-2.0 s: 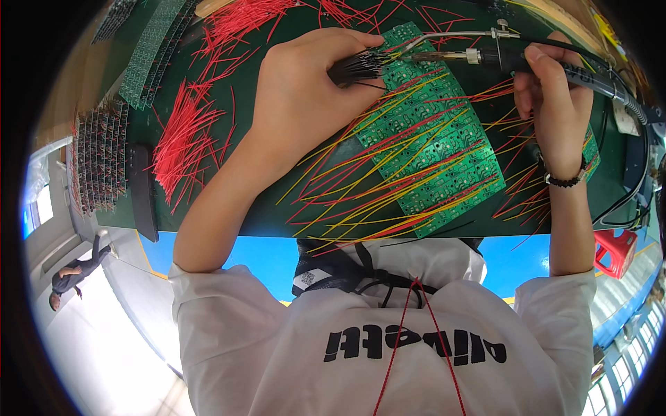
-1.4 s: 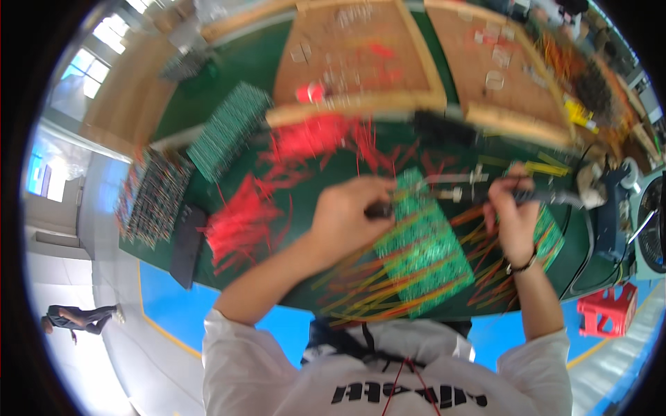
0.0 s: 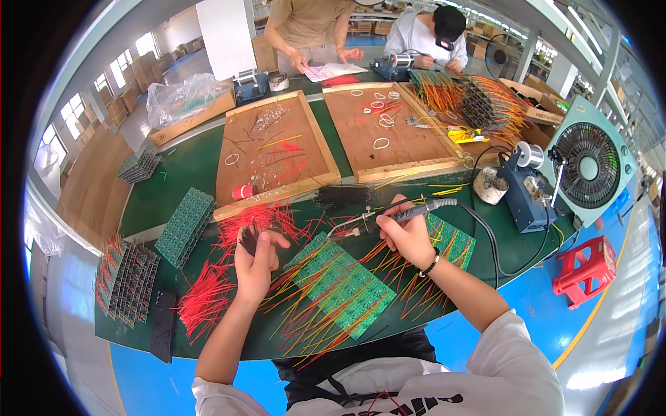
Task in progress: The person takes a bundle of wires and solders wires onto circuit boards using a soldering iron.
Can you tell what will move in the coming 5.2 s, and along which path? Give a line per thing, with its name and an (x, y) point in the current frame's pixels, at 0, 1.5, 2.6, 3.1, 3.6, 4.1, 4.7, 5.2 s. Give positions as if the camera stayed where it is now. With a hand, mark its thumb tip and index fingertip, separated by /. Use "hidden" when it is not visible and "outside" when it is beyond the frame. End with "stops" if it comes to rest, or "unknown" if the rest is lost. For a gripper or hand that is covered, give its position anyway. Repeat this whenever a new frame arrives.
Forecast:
bundle of black wires: (250, 239) (312, 255) (311, 254) (311, 252) (313, 244) stops
soldering iron with solder feed tube: (395, 216) (382, 220) stops
left hand: (263, 231)/(268, 239) (317, 248)/(313, 242) (317, 248)/(317, 235) stops
right hand: (377, 218)/(387, 217) (392, 208)/(395, 207) (387, 216)/(396, 207) (387, 211)/(391, 209) stops

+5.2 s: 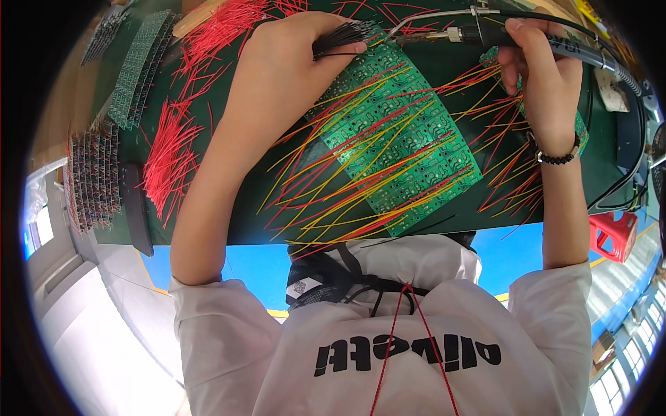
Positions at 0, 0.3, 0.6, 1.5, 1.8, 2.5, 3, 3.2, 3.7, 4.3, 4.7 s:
bundle of black wires: (340, 40) (340, 39) (338, 38) (331, 32) (186, 7) outside outside (155, 291) (199, 148) (155, 243) (285, 225)
soldering iron with solder feed tube: (487, 35) (488, 34) (488, 34) (508, 30) (507, 30) (498, 28) (498, 13) (500, 18) (507, 26) (518, 39) (511, 70)
left hand: (348, 47)/(346, 26) (348, 47)/(345, 26) (344, 47)/(344, 24) (346, 31)/(345, 23) outside unknown
right hand: (513, 24)/(512, 27) (514, 24)/(513, 27) (515, 23)/(514, 27) (535, 25)/(529, 25) (521, 21)/(523, 24) (507, 21)/(504, 21) (520, 24)/(516, 25) (505, 16)/(498, 16) outside/(487, 47) (543, 40)/(534, 34) (548, 57)/(532, 62)

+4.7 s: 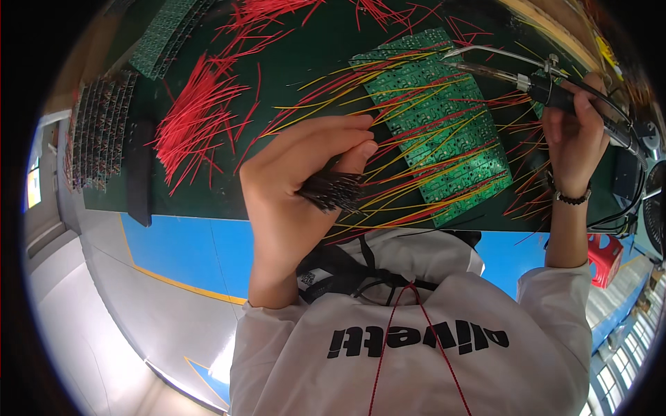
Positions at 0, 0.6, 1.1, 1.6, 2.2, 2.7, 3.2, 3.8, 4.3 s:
bundle of black wires: (331, 190) (395, 197) (356, 215) (373, 188) (376, 187) (376, 185) (374, 188) (374, 188) (331, 178)
soldering iron with solder feed tube: (548, 92) (549, 110) (543, 110) (530, 128) (525, 130) (520, 120) (515, 121) (521, 123) (546, 122)
green circuit board panel with red and yellow wires: (437, 123) (437, 123) (428, 113) (426, 122) (424, 121) (424, 121) (424, 121) (424, 121) (427, 114)
left hand: (369, 147)/(362, 133) (382, 127)/(383, 112) (365, 140)/(366, 127) (371, 136)/(370, 130) (370, 133)/(370, 129) (372, 131)/(369, 127) (370, 134)/(371, 130) (371, 134)/(369, 132) (347, 125)/(349, 119)
right hand: (581, 89)/(566, 89) (586, 100)/(552, 74) (580, 97)/(537, 92) (570, 110)/(546, 84) (565, 115)/(546, 90) (549, 98)/(528, 104) (543, 99)/(528, 101) (546, 97)/(527, 80) (581, 99)/(538, 99)

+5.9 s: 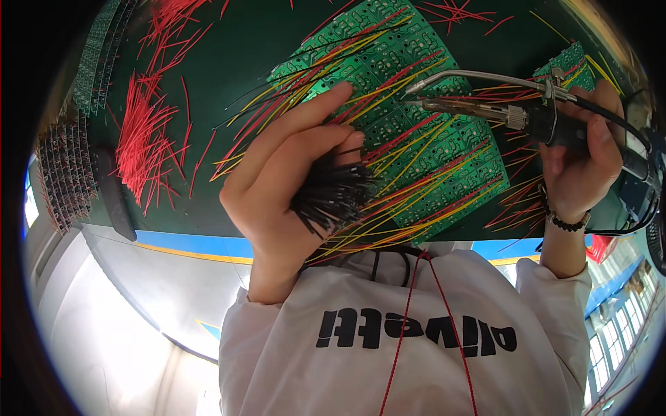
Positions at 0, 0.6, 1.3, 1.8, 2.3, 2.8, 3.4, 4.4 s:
bundle of black wires: (333, 193) (336, 185) (335, 184) (337, 184) (337, 185) (341, 184) (188, 203) (307, 204)
soldering iron with solder feed tube: (552, 125) (533, 121) (545, 124) (549, 137) (529, 131) (551, 129) (552, 122) (561, 107)
left hand: (351, 136)/(344, 133) (343, 134)/(336, 134) (345, 136)/(339, 135) (345, 134)/(337, 136) (348, 135)/(338, 136) (346, 137)/(340, 136) (185, 158)/(220, 139) (346, 120)/(342, 109)
right hand: (597, 111)/(569, 83) (573, 100)/(563, 95) (592, 108)/(564, 74) (581, 132)/(588, 136) (565, 107)/(574, 121) (586, 106)/(583, 120) (600, 124)/(592, 83) (603, 108)/(583, 107)

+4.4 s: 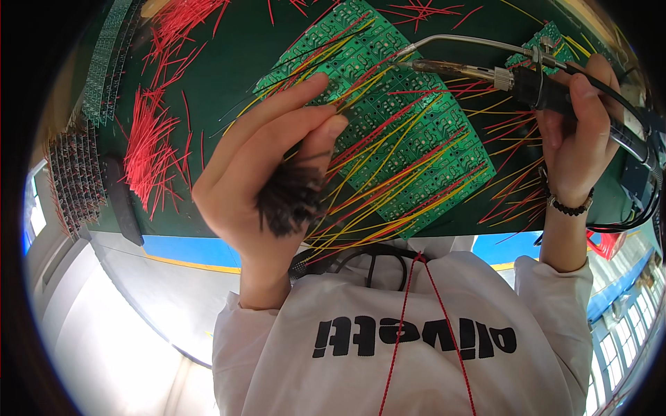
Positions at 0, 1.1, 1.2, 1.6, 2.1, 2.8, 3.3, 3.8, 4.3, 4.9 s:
bundle of black wires: (290, 198) (344, 156) (345, 155) (346, 155) (342, 153) (114, 188) (336, 117) (371, 131) (376, 138) (378, 137)
soldering iron with solder feed tube: (539, 88) (525, 101) (528, 101) (526, 101) (537, 101) (545, 75) (558, 79) (561, 92) (548, 104) (541, 101)
left hand: (324, 120)/(317, 110) (342, 118)/(344, 111) (342, 119)/(345, 112) (344, 117)/(347, 114) (344, 111)/(345, 104) (157, 143)/(184, 116) (357, 73)/(363, 63) (369, 85)/(373, 70) (368, 97)/(365, 91) (367, 96)/(365, 88)
right hand: (581, 82)/(563, 85) (565, 87)/(557, 66) (567, 89)/(558, 66) (570, 88)/(562, 63) (583, 89)/(575, 61) (588, 67)/(584, 91) (597, 75)/(591, 94) (596, 85)/(583, 85) (589, 101)/(579, 69) (580, 94)/(571, 69)

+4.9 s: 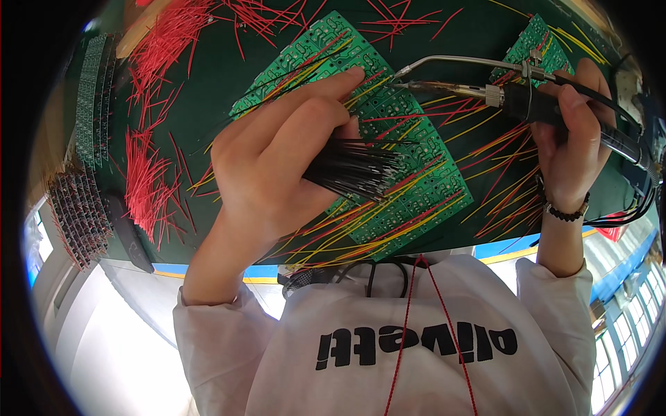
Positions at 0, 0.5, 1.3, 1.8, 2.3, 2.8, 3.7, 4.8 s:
bundle of black wires: (352, 168) (352, 167) (350, 165) (351, 166) (351, 166) (352, 167) (340, 160) (346, 160)
soldering iron with solder feed tube: (530, 103) (531, 100) (530, 100) (555, 83) (537, 100) (529, 102) (544, 103) (537, 100)
right hand: (572, 94)/(562, 63) (575, 90)/(564, 64) (572, 92)/(560, 63) (588, 77)/(576, 82) (574, 85)/(567, 89) (569, 86)/(559, 84) (585, 92)/(572, 83) (579, 88)/(570, 76)

